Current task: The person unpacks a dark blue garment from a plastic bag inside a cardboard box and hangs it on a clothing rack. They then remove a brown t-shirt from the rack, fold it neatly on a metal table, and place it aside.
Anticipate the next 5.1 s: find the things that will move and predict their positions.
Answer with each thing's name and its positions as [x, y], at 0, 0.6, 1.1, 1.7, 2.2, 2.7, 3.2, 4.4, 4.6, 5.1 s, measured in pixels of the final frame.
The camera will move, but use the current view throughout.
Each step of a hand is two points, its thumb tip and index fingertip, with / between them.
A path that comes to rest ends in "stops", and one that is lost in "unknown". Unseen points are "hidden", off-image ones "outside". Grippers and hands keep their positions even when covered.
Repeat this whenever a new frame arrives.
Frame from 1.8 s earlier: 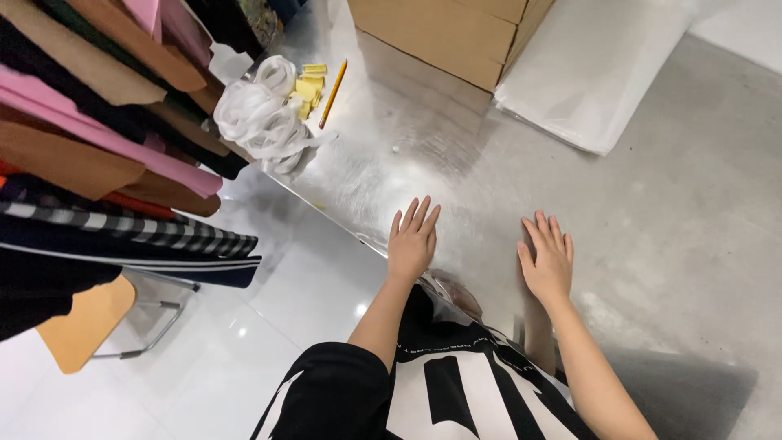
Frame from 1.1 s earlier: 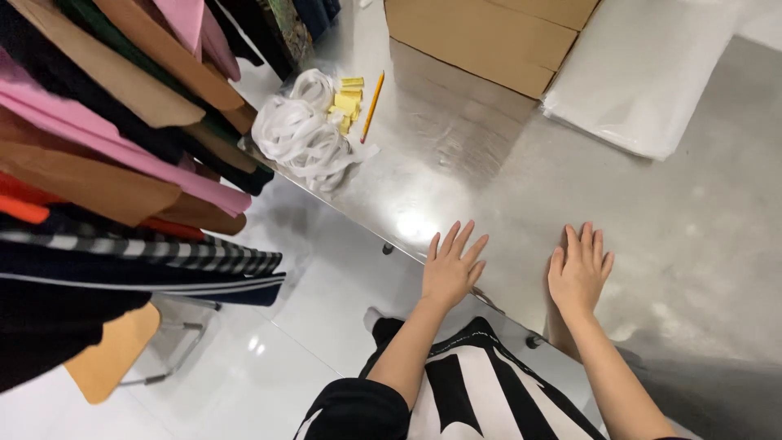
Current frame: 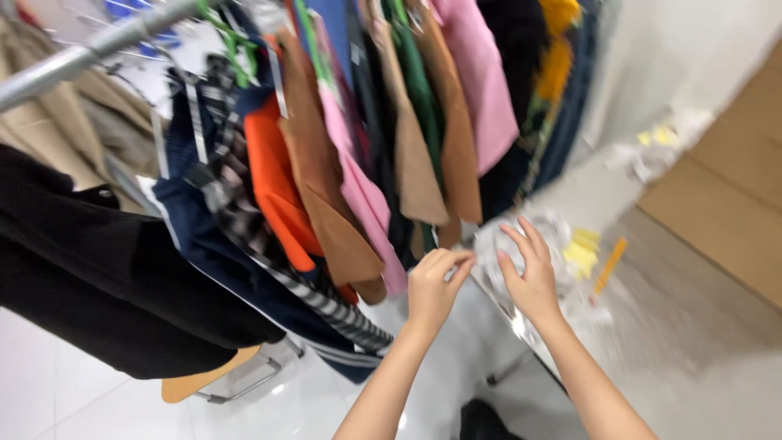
tan patterned t-shirt: [415, 171] [415, 171] [411, 164] [413, 149] [418, 168] [407, 154] [405, 194] [395, 222] [397, 250] [453, 382]
silver wire hanger: hidden outside [372, 8] [391, 56] [391, 59] [414, 13] outside [365, 78] [365, 78] hidden
left hand: [473, 260]/[474, 257] [399, 60]/[376, 36] [400, 63]/[388, 62] [430, 113]/[414, 116] [412, 125]/[409, 141] [404, 126]/[403, 128] [384, 114]/[387, 113] [366, 166]/[366, 153] [366, 207]/[365, 194] [427, 338]/[424, 313]
right hand: [502, 253]/[502, 226] [418, 58]/[405, 35] [385, 43]/[375, 22] [385, 50]/[372, 24] [383, 46]/[372, 19] outside outside [379, 189]/[390, 155] [384, 223]/[396, 193] [488, 361]/[471, 352]

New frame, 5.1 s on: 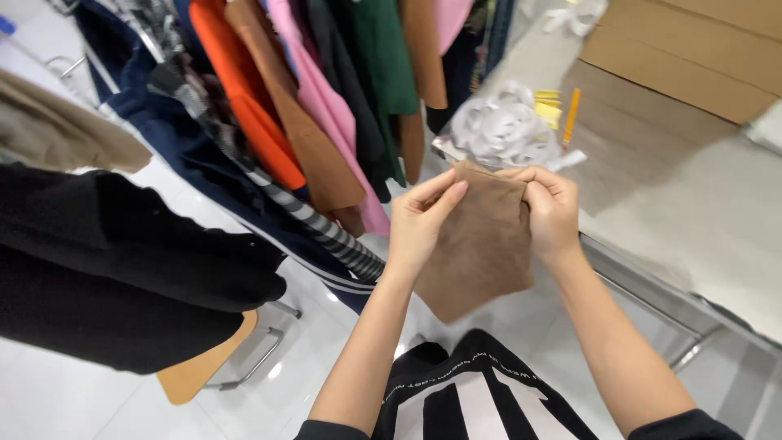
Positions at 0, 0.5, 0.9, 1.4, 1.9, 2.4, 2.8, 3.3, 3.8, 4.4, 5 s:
tan patterned t-shirt: [479, 244] [689, 417] outside outside outside outside outside outside outside outside outside
left hand: [465, 186]/[454, 168] [515, 328]/[531, 300] outside outside [773, 391]/[764, 388] outside/[768, 391] [772, 396]/[758, 397] outside outside outside outside
right hand: [522, 191]/[505, 188] [773, 376]/[777, 395] outside outside outside outside outside outside outside outside outside

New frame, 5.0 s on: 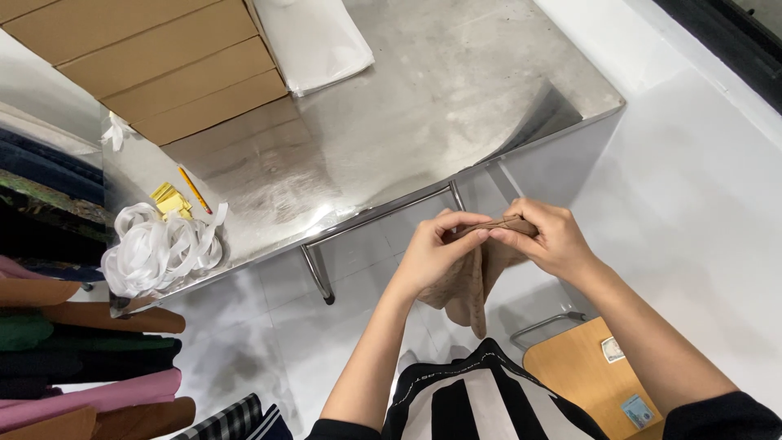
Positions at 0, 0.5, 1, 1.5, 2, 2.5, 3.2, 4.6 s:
tan patterned t-shirt: [474, 269] [494, 255] [515, 246] [553, 253] [540, 246] [539, 213] [466, 151] [478, 76]
left hand: [487, 236]/[491, 220] [441, 260]/[450, 260] [478, 287]/[467, 274] [424, 261]/[429, 259] [436, 238]/[433, 242] [410, 223]/[407, 220] [298, 136]/[298, 140] [394, 82]/[379, 76]
right hand: [494, 231]/[506, 231] [501, 213]/[513, 205] [543, 202]/[555, 193] [622, 207]/[628, 202] [657, 224]/[655, 216] [656, 161]/[658, 150] [554, 43]/[558, 33] [484, 22]/[491, 14]

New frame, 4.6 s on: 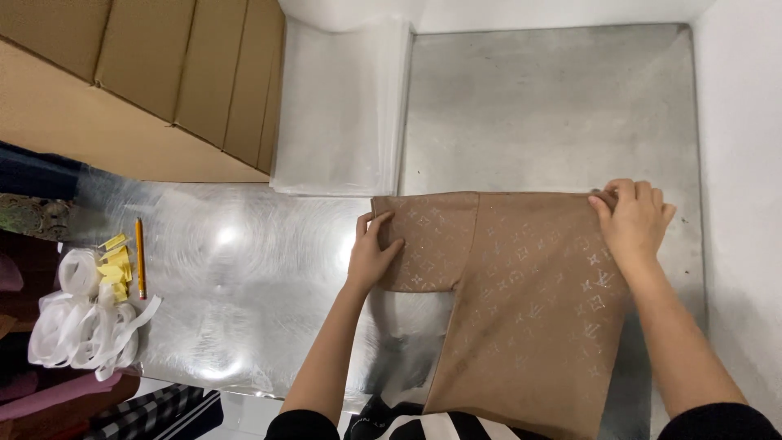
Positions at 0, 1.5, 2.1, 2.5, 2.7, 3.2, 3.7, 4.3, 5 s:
tan patterned t-shirt: [519, 293] [531, 365] [537, 327] [540, 320] [544, 322] [539, 317] [545, 293] [535, 337] [529, 337]
left hand: [401, 241]/[392, 213] [545, 342]/[554, 319] [500, 215]/[491, 187] [503, 215]/[505, 197] [502, 216]/[503, 199] [511, 215]/[498, 194] [510, 156]/[514, 148] [455, 253]/[464, 242] [481, 233]/[485, 214]
right hand: [592, 197]/[610, 190] [621, 345]/[656, 330] [606, 258]/[622, 247] [561, 268]/[592, 251] [572, 284]/[595, 260] [622, 235]/[650, 229] [641, 185]/[664, 174] [646, 295]/[653, 289] [607, 252]/[613, 240]

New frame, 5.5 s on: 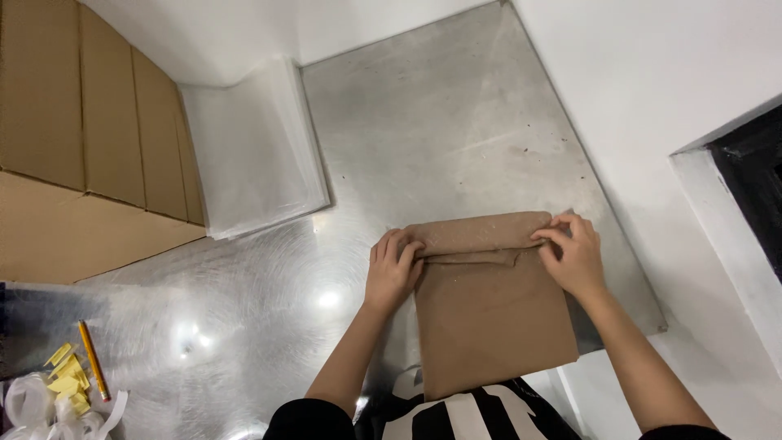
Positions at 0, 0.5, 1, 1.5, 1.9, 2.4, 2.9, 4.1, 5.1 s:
tan patterned t-shirt: [491, 301] [492, 307] [479, 289] [479, 304] [477, 310] [477, 327] [479, 349] [491, 353] [488, 354]
left hand: [420, 260]/[420, 247] [423, 258]/[415, 227] [400, 211]/[405, 203] [409, 261]/[413, 235] [409, 258]/[408, 236] [453, 287]/[448, 253] [428, 307]/[434, 275] [422, 323]/[419, 292] [436, 348]/[439, 321]
right hand: [540, 243]/[538, 239] [528, 247]/[525, 222] [529, 209]/[515, 186] [483, 215]/[483, 193] [459, 245]/[458, 218] [484, 299]/[473, 283] [466, 299]/[478, 263] [516, 328]/[528, 294] [523, 358]/[524, 323]

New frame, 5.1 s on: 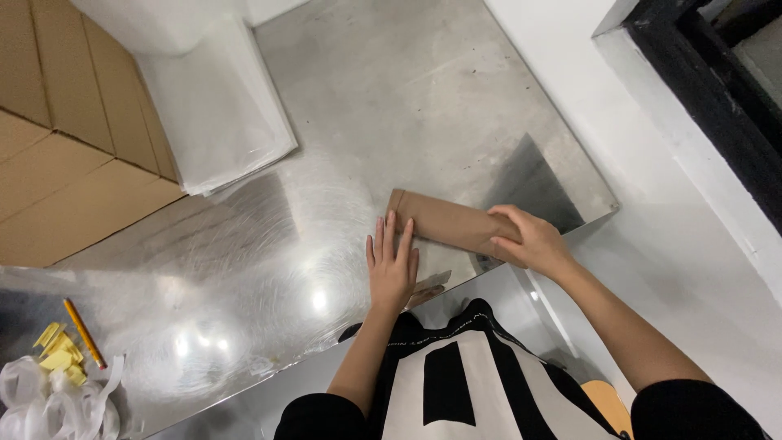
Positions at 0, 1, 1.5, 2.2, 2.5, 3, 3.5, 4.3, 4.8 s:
tan patterned t-shirt: [455, 222] [589, 149] [589, 166] hidden hidden hidden hidden hidden hidden
left hand: [414, 250]/[411, 221] [427, 255]/[422, 234] [359, 312]/[347, 297] outside outside outside outside outside outside
right hand: [493, 240]/[488, 208] [554, 198]/[560, 168] [421, 254]/[419, 233] outside outside outside outside outside unknown

